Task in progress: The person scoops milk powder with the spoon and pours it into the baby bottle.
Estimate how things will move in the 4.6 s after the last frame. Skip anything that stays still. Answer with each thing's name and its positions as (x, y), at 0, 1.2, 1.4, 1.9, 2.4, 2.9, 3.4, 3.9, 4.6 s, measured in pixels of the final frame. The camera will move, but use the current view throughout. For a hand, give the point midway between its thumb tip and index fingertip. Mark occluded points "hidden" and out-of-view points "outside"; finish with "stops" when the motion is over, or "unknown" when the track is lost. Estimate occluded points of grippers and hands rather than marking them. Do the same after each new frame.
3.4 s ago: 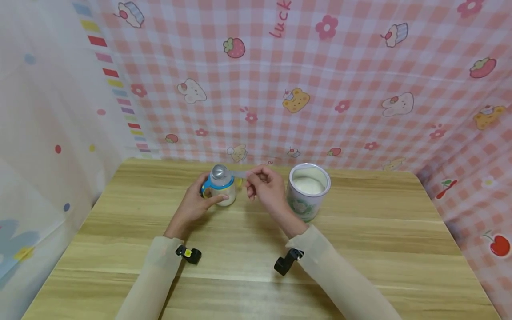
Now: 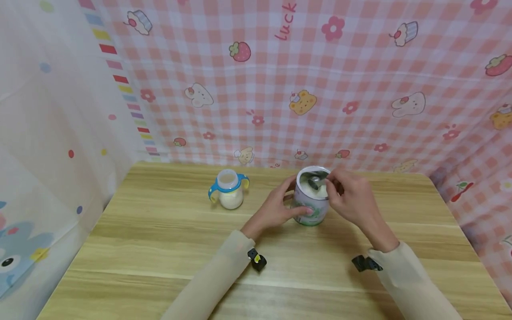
small metal spoon: (324, 180) (316, 186) (316, 186) (318, 186) (324, 186) (325, 185) (329, 182) (329, 178) (313, 173)
left hand: (304, 190) (303, 189) (303, 189) (303, 190) (303, 190) (303, 190) (303, 190) (294, 182) (265, 171)
right hand: (324, 182) (312, 184) (312, 183) (317, 181) (328, 179) (333, 181) (341, 178) (342, 176) (328, 173)

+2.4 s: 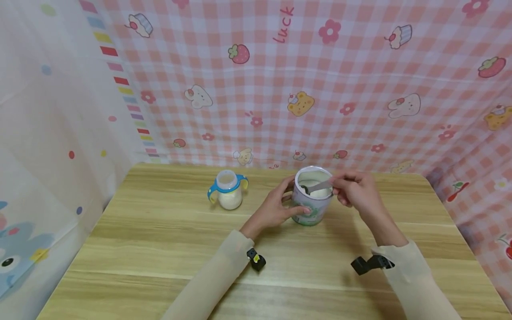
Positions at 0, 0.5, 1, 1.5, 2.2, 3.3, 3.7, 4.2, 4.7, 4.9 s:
small metal spoon: (322, 186) (323, 185) (327, 182) (327, 178) (311, 173) (269, 169) (259, 172) (248, 169) (244, 172) (242, 174)
left hand: (301, 190) (301, 190) (302, 190) (292, 182) (264, 171) (224, 175) (226, 181) (229, 186) stops
right hand: (325, 179) (331, 181) (338, 178) (339, 176) (325, 172) (281, 166) (270, 166) (257, 166) (252, 170) (251, 172)

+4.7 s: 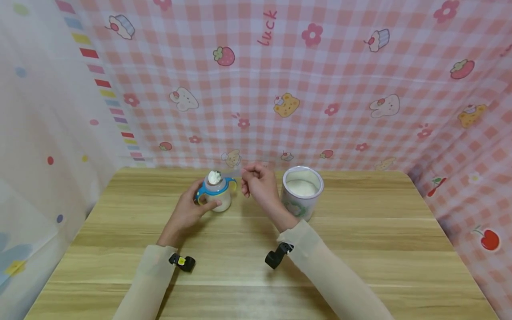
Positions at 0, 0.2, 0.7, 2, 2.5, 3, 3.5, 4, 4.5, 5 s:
small metal spoon: (232, 174) (231, 175) (230, 178) (228, 184) (230, 181) (232, 179) (238, 172) (262, 163) (289, 160) hidden
right hand: (240, 172) (239, 173) (234, 176) (232, 190) (233, 183) (238, 177) (249, 170) (274, 161) (302, 157) unknown

